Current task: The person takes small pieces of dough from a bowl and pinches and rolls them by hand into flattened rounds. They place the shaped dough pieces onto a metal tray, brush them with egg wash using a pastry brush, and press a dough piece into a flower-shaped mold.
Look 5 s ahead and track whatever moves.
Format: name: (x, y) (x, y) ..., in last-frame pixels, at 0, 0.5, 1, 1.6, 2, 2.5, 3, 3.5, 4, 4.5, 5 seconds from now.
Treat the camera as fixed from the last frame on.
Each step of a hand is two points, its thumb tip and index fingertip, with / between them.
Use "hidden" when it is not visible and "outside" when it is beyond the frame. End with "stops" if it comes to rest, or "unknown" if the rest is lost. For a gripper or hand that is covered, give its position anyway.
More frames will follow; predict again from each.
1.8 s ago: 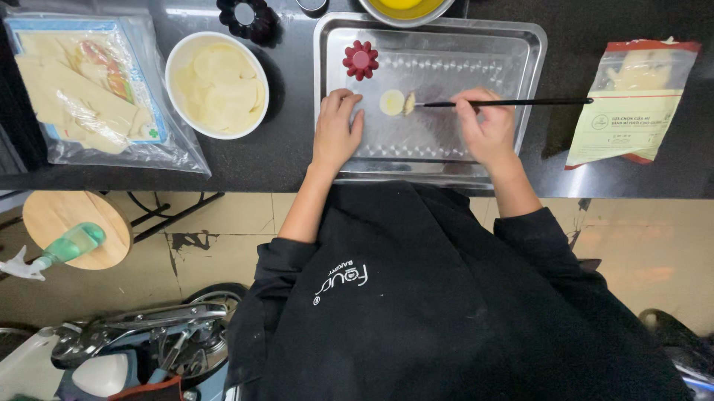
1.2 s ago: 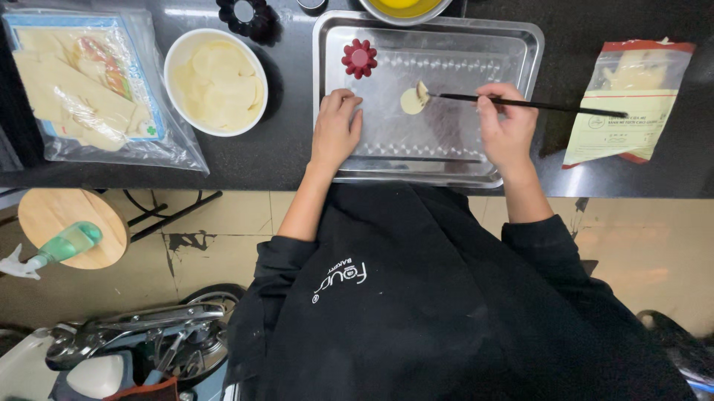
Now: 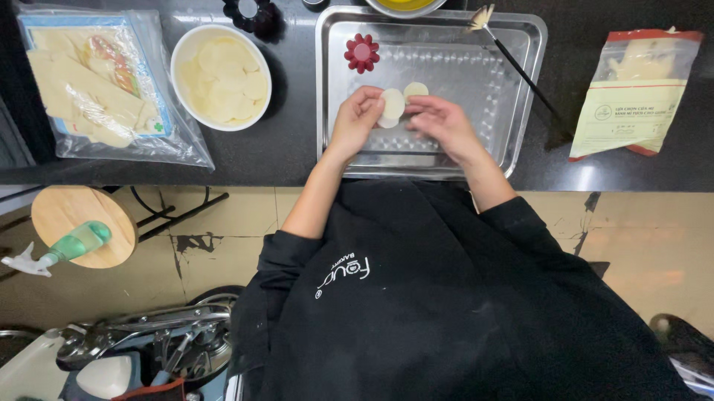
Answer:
pale dough round: (392, 104) (407, 95) (429, 51) stops
pale dough round: hidden hidden hidden hidden (235, 73) (227, 77) (226, 82) (371, 122) (380, 126) (388, 130) (388, 130)
pale dough round: hidden hidden hidden hidden (248, 69) (261, 89) (275, 70) (404, 102) (444, 130) (409, 151) (384, 153)
left hand: (382, 102)/(387, 97) (383, 113)/(384, 101) (241, 81)/(225, 68) (227, 62)/(220, 64) (235, 74)/(237, 74) (223, 76)/(226, 69) (219, 85)/(221, 80) (371, 120)/(369, 118) (421, 152)/(426, 133) (412, 186)/(413, 174) (392, 181)/(390, 169)
right hand: (420, 122)/(414, 104) (415, 92)/(414, 89) (436, 52)/(447, 35) (415, 61)/(418, 55) (258, 84)/(254, 64) (273, 70)/(274, 50) (285, 70)/(280, 67) (418, 102)/(421, 99) (464, 127)/(483, 120) (429, 172)/(437, 159) (411, 170)/(408, 159)

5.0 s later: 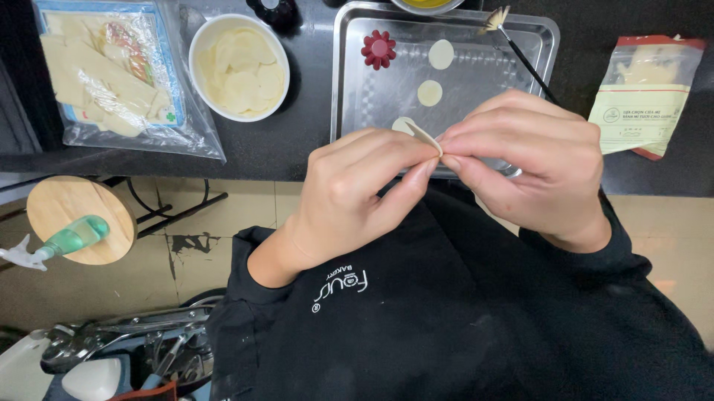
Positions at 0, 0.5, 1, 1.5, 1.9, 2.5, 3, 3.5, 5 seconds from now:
pale dough round: (423, 136) (396, 134) (383, 139) (386, 150) (351, 128) (289, 105) (270, 108) (259, 130) (390, 103)
left hand: (429, 164)/(429, 151) (404, 163)/(403, 153) (396, 167)/(391, 156) (398, 176)/(390, 168) (375, 158)/(356, 143) (296, 115)/(292, 110) (267, 119)/(264, 118) (248, 133)/(241, 121) (357, 125)/(351, 98)
right hand: (447, 154)/(448, 141) (425, 150)/(423, 142) (410, 155)/(410, 144) (417, 160)/(416, 152) (381, 141)/(376, 136) (297, 97)/(301, 98) (264, 99)/(268, 99) (265, 63)/(264, 57) unknown

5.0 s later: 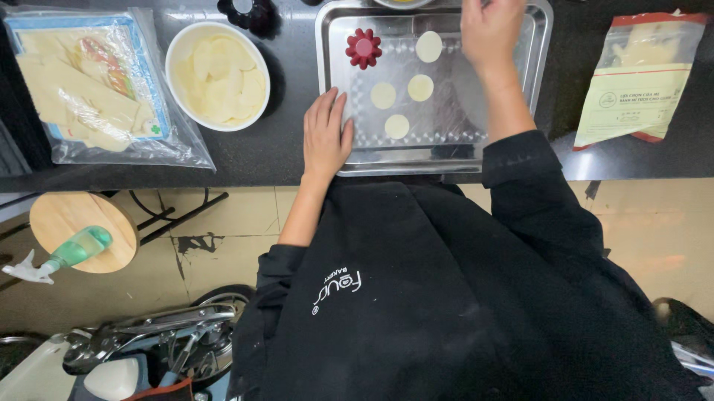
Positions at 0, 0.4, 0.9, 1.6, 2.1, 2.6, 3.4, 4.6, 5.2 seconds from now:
black-handled pastry brush: hidden (512, 71) (533, 82) (467, 126) (486, 147) (542, 92) (486, 133) (495, 102) (522, 74)
pale dough round: (428, 47) (428, 47) (428, 47) (428, 47) (428, 47) (428, 47) (428, 47) (428, 47) (447, 57)
left hand: (349, 121)/(341, 94) (344, 122)/(333, 94) (344, 122)/(332, 94) (345, 123)/(336, 97) (344, 123)/(336, 97) (391, 136)/(391, 125) (345, 127)/(341, 109) stops

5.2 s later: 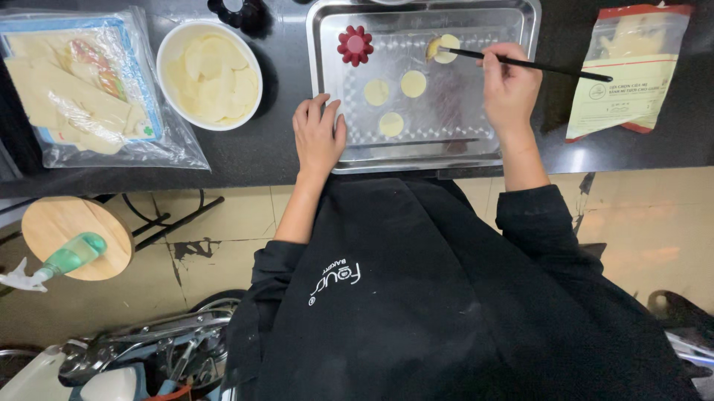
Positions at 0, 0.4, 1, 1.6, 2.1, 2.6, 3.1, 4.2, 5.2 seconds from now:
black-handled pastry brush: (520, 63) (549, 68) (463, 24) (441, 89) (428, 95) (475, 57) (538, 5) (499, 102) (511, 142)
pale dough round: (445, 48) (447, 54) (455, 65) (446, 77) (436, 89) stops
pale dough round: (377, 91) (377, 91) (369, 71) (359, 90) stops
left hand: (341, 119)/(337, 103) (367, 100)/(366, 83) (367, 93)/(368, 87) (384, 132)/(388, 120) (385, 137)/(388, 124) (336, 122)/(335, 102) (318, 128)/(322, 105) stops
right hand: (497, 55)/(493, 54) (528, 58)/(521, 61) (460, 76)/(475, 68) (424, 94)/(429, 80) (412, 94)/(413, 84) unknown

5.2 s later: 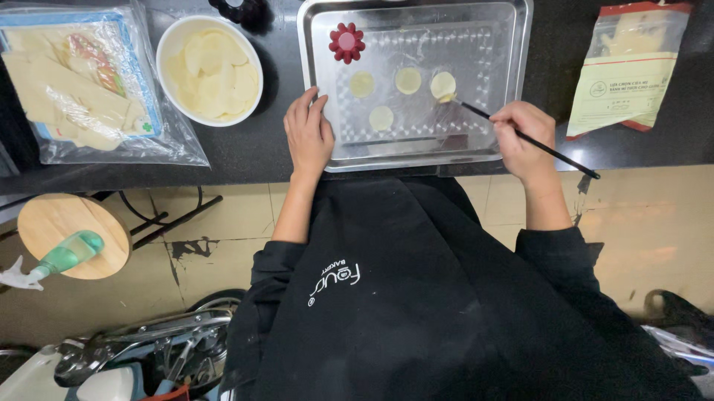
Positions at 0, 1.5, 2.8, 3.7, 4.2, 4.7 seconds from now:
black-handled pastry brush: (519, 134) (434, 155) (501, 81) stops
red flower-shaped mold: (347, 42) (347, 42) (351, 47) (352, 87) (350, 84) (389, 92)
pale dough round: (408, 80) (408, 80) (408, 80) (405, 80) (400, 92) (392, 108)
pale dough round: (443, 86) (443, 86) (439, 86) (405, 80) (400, 92) (392, 109)
left hand: (321, 119)/(324, 100) (321, 119)/(324, 100) (365, 68)/(349, 60) (351, 96)/(355, 88) (336, 87)/(351, 79) (367, 98)/(385, 100)
right hand: (495, 124)/(493, 121) (427, 151)/(426, 147) (433, 98)/(443, 83) (410, 90)/(413, 74) (397, 108)/(397, 103) (407, 98)/(410, 94)

